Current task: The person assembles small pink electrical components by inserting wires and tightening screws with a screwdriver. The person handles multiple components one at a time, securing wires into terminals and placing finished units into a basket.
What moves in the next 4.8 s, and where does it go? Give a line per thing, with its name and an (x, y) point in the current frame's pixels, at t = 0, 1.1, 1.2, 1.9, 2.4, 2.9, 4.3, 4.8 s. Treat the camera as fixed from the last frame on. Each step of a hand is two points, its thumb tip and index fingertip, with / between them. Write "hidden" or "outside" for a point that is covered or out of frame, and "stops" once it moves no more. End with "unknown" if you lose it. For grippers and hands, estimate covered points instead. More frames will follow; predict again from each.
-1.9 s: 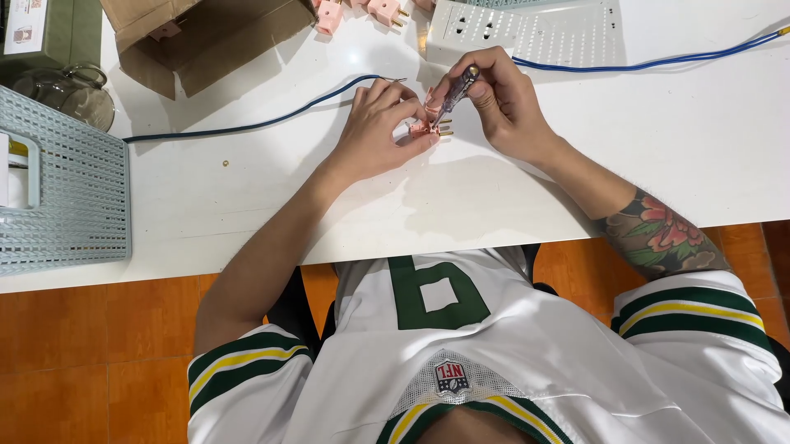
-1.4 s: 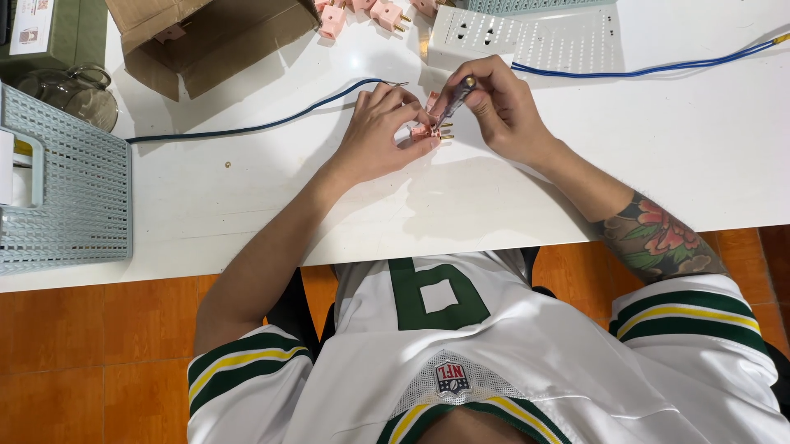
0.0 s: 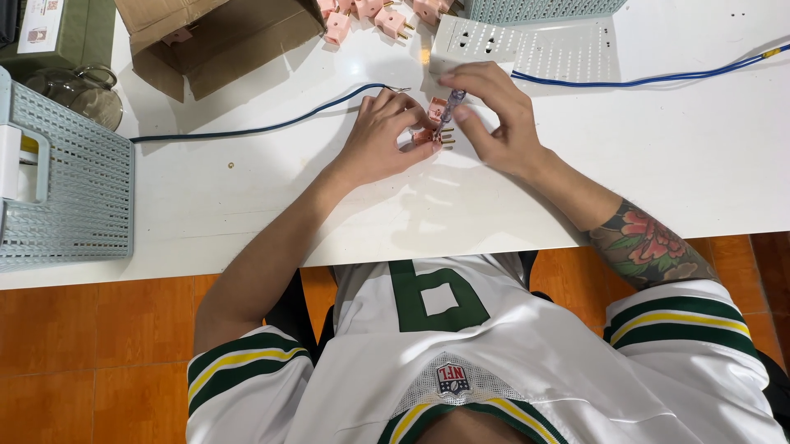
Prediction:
clear-handled screwdriver: (449, 110) (425, 132) (427, 132) (444, 91) (429, 91) stops
pink plug body with brass pins: (430, 137) (428, 137) (429, 137) (413, 139) (414, 140) (414, 140) (413, 140) (393, 89)
pink plug cover: (436, 111) (436, 111) (436, 111) (436, 111) (435, 110) (419, 110) (411, 137) (391, 88)
left hand: (438, 146)/(432, 130) (436, 146)/(428, 133) (435, 146)/(427, 133) (418, 153)/(414, 117) (418, 137)/(412, 109) (420, 108)/(420, 106) (393, 93)/(396, 94) (388, 88)/(392, 68)
right hand: (458, 104)/(444, 82) (454, 101)/(444, 75) (453, 102)/(443, 76) (467, 102)/(463, 84) (446, 113)/(449, 110) (425, 127)/(428, 96) (418, 154)/(422, 128) (418, 112)/(420, 67)

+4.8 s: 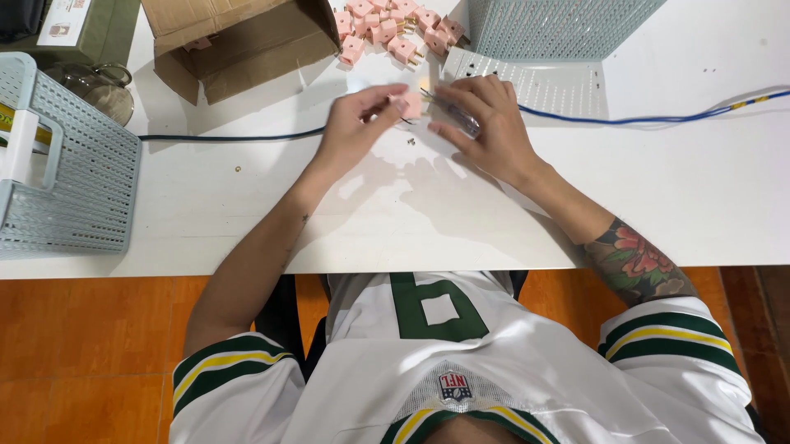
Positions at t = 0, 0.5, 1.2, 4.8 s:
pink plug body with brass pins: (409, 107) (389, 76) (403, 85) (425, 108)
pink plug cover: (409, 105) (386, 74) (403, 81) (420, 105)
left hand: (403, 106)/(407, 88) (380, 78)/(381, 60) (391, 88)/(393, 69) (414, 109)/(418, 91)
right hand: (430, 130)/(435, 90) (414, 136)/(420, 131) (419, 144)/(421, 140) (455, 116)/(465, 83)

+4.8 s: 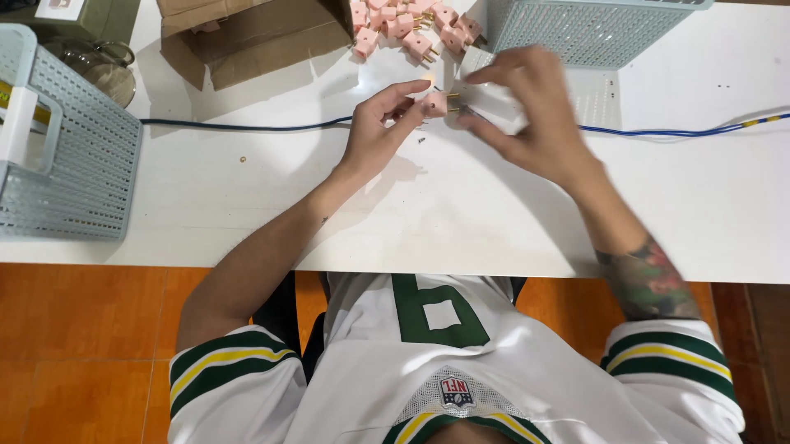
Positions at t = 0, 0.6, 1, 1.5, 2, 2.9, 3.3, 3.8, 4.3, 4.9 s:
pink plug body with brass pins: (434, 105) (435, 115) (394, 72) (404, 76) (433, 105) (437, 110) (436, 114) (434, 111) (435, 106) (432, 103)
pink plug cover: (433, 102) (438, 112) (397, 68) (404, 76) (433, 105) (437, 110) (436, 114) (434, 111) (435, 106) (432, 103)
small metal screw: (421, 141) (421, 141) (421, 141) (419, 134) (439, 116) (440, 118) (443, 114) (437, 117) (440, 113) (435, 105)
left hand: (423, 105)/(427, 86) (433, 119)/(437, 97) (401, 84)/(394, 63) (399, 81)/(405, 72) (431, 115)/(434, 107) (438, 122)/(441, 117) (438, 120)/(441, 116) (434, 116)/(436, 114) (436, 120)/(436, 111) (431, 112)/(431, 102)
right hand: (466, 114)/(478, 82) (445, 120)/(444, 103) (432, 121)/(432, 107) (417, 135)/(421, 133) (445, 116)/(441, 114) (448, 115)/(445, 114) (451, 109)/(446, 109) (441, 116)/(444, 109) (442, 114)/(448, 111) (443, 109)/(464, 89)

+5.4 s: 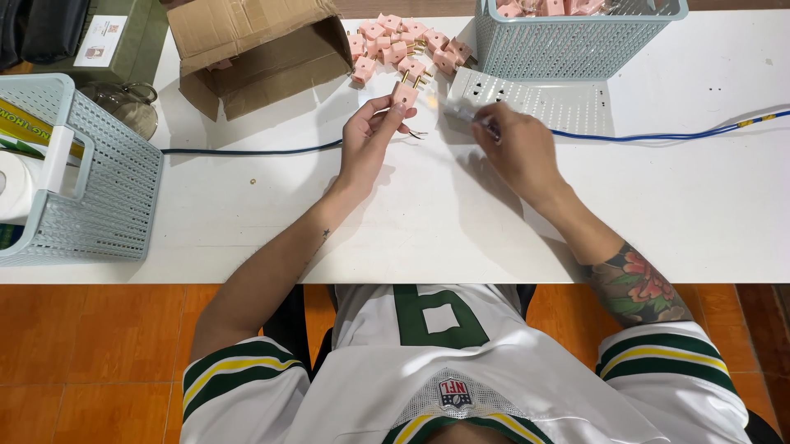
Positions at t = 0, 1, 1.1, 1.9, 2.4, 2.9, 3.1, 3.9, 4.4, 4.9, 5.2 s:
clear-handled screwdriver: (484, 123) (463, 128) (463, 127) (452, 123) (460, 124) (460, 129) (454, 124) (453, 123) (452, 126) (450, 132) (452, 134)
pink plug body with brass pins: (404, 95) (407, 94) (406, 93) (415, 98) stops
left hand: (401, 108)/(402, 100) (401, 107)/(402, 96) (399, 106)/(401, 94) (414, 118)/(409, 104) (413, 120)/(410, 110) (412, 121)/(410, 114) stops
right hand: (476, 130)/(481, 117) (459, 134)/(460, 123) (459, 133)/(460, 122) (461, 123)/(455, 124) (459, 122)/(455, 119) (447, 134)/(456, 122) (457, 120)/(451, 129) (456, 121)/(446, 121) (452, 130)/(448, 128) (457, 131)/(446, 146) (462, 131)/(448, 147)

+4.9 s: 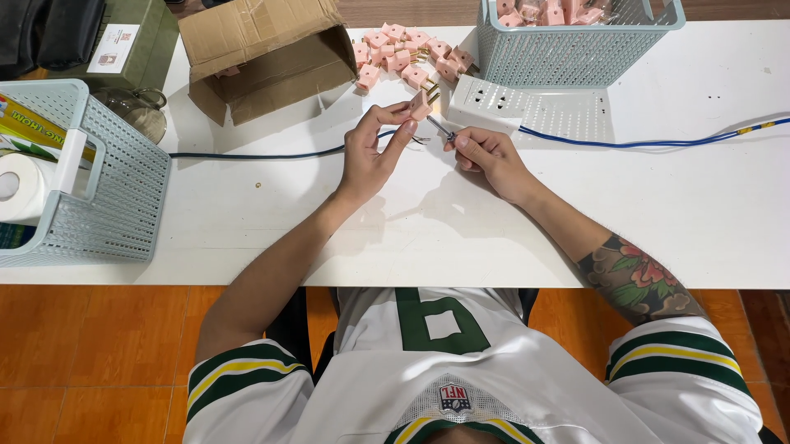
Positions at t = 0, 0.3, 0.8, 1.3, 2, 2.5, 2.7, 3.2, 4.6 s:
clear-handled screwdriver: (452, 137) (454, 139) (452, 132) (439, 142) (439, 142) (439, 142) (439, 142) (439, 142) (477, 139)
pink plug body with brass pins: (420, 106) (419, 107) (410, 97) (425, 113) (387, 94) (262, 81) hidden hidden hidden
pink plug cover: (418, 105) (418, 105) (410, 97) (425, 113) (387, 94) (262, 81) hidden hidden hidden
left hand: (411, 128)/(410, 120) (411, 128)/(409, 120) (404, 118)/(397, 108) (417, 130)/(411, 114) (353, 107)/(327, 77) (311, 123)/(282, 107) (307, 126)/(289, 111) (306, 128)/(296, 121) (405, 83)/(420, 64)
right hand: (459, 136)/(448, 151) (464, 136)/(450, 152) (457, 137)/(459, 133) (449, 134)/(453, 113) (388, 100)/(388, 88) (258, 82)/(258, 80) (251, 74)/(260, 79) (237, 73)/(249, 73) (476, 147)/(480, 136)

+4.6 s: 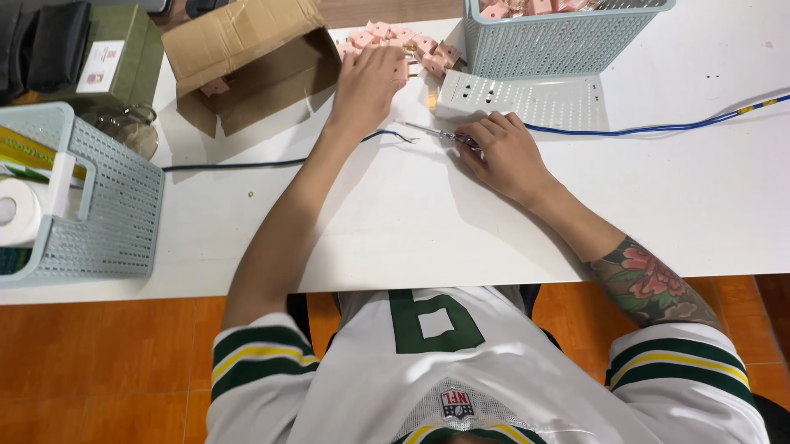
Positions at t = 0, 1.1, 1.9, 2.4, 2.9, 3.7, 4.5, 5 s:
clear-handled screwdriver: (457, 137) (465, 119) (445, 142) (443, 143) (443, 145) (442, 145) (420, 139) (427, 145)
pink three-pin plug: (401, 68) (427, 171) stops
left hand: (385, 83)/(398, 64) (433, 183)/(427, 164) (433, 182)/(425, 163) (431, 178)/(425, 159) (431, 181)/(425, 160) (434, 181)/(425, 164) stops
right hand: (458, 145)/(461, 134) (467, 122)/(475, 83) (440, 147)/(448, 120) (436, 150)/(442, 121) (437, 149)/(447, 118) (441, 149)/(450, 125) (418, 140)/(413, 123) (422, 141)/(417, 122)

